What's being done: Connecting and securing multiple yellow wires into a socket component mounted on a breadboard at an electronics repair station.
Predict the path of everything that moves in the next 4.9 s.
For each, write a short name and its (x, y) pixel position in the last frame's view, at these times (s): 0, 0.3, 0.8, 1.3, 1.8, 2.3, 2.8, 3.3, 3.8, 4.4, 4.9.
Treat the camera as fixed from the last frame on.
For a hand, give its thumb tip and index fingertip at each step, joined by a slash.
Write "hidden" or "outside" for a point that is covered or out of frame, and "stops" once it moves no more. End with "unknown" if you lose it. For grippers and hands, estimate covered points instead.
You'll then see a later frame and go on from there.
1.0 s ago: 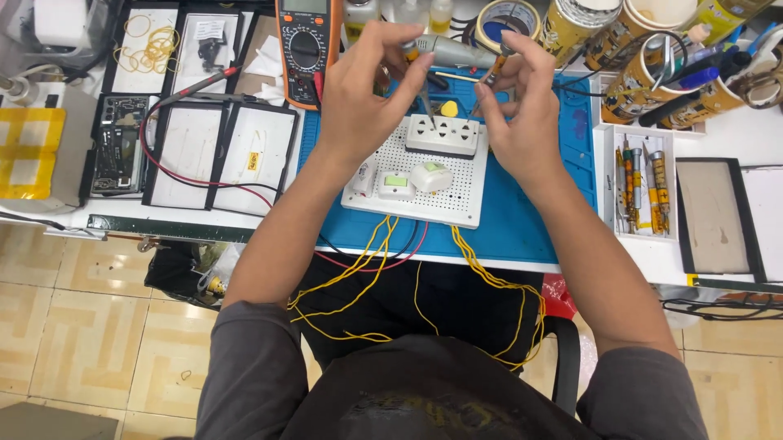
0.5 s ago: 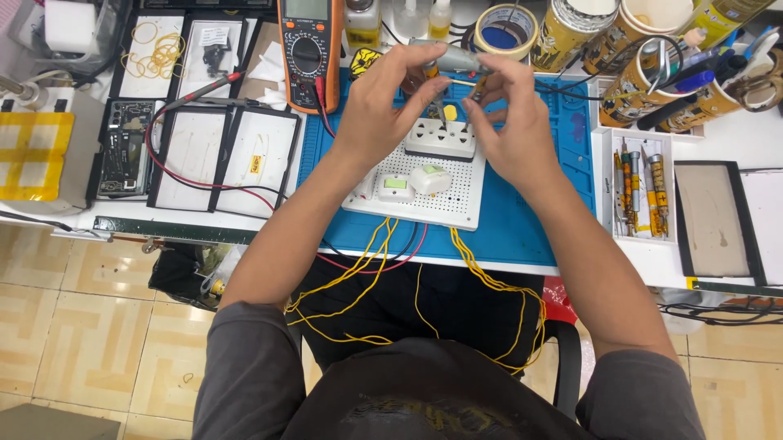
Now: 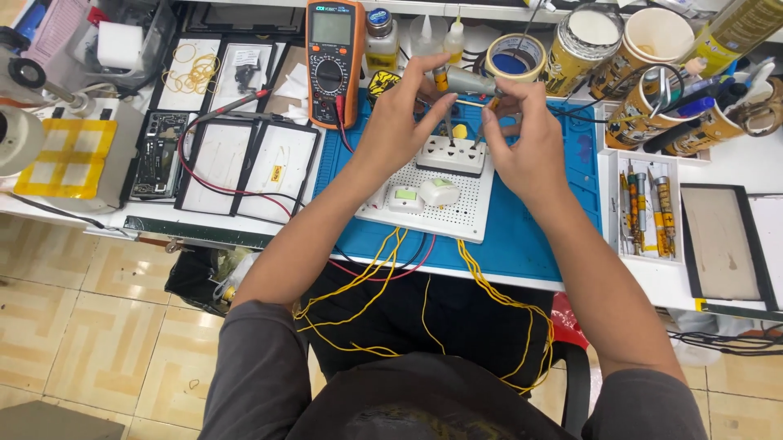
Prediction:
screwdriver with yellow-taped metal handle: (444, 100) (461, 113) (454, 108) (442, 107) (451, 121) (452, 115) (454, 111) (446, 102) (447, 105) (451, 105) (455, 104)
screwdriver with orange-taped metal handle: (489, 112) (490, 114) (480, 109) (489, 113) (494, 114) (486, 113) (484, 110) (479, 108) (477, 115) (468, 129) (472, 128)
left hand: (456, 104)/(452, 61) (468, 122)/(475, 83) (457, 107)/(466, 76) (451, 102)/(455, 66) (461, 117)/(462, 87) (462, 111)/(467, 78) (462, 112)/(467, 75) (457, 107)/(457, 67) (454, 107)/(454, 71) (456, 107)/(461, 74) (458, 112)/(465, 70)
right hand: (481, 117)/(496, 86) (488, 112)/(498, 84) (470, 129)/(481, 77) (479, 124)/(497, 72) (486, 112)/(518, 70) (478, 117)/(495, 76) (479, 115)/(492, 76) (469, 127)/(474, 85) (468, 131)/(478, 82) (462, 147)/(468, 107) (469, 138)/(470, 111)

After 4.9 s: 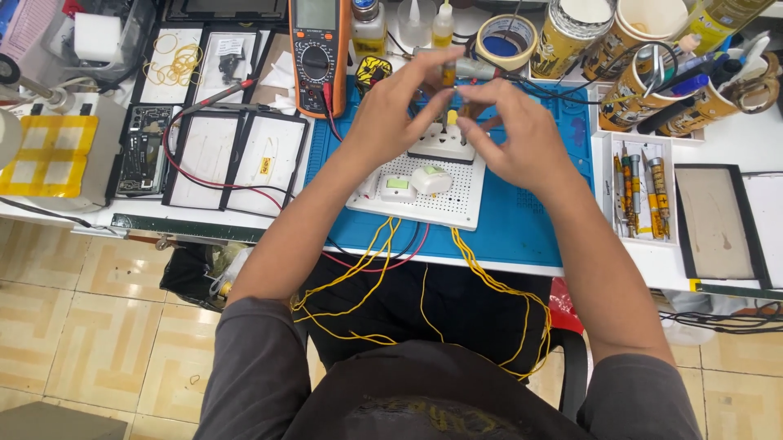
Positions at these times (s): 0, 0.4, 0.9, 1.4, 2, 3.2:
screwdriver with yellow-taped metal handle: (447, 88) (453, 101) (435, 78) (420, 71) (428, 85) (461, 94)
screwdriver with orange-taped metal handle: (465, 112) (477, 111) (462, 114) (490, 87) (481, 101) (497, 92)
left hand: (450, 97)/(456, 51) (455, 104)/(470, 73) (439, 80)/(436, 33) (427, 66)/(424, 26) (441, 93)/(445, 56) (463, 125)/(467, 51)
right hand: (462, 123)/(462, 94) (482, 95)/(482, 63) (463, 124)/(458, 93) (479, 96)/(502, 45) (480, 100)/(494, 71) unknown

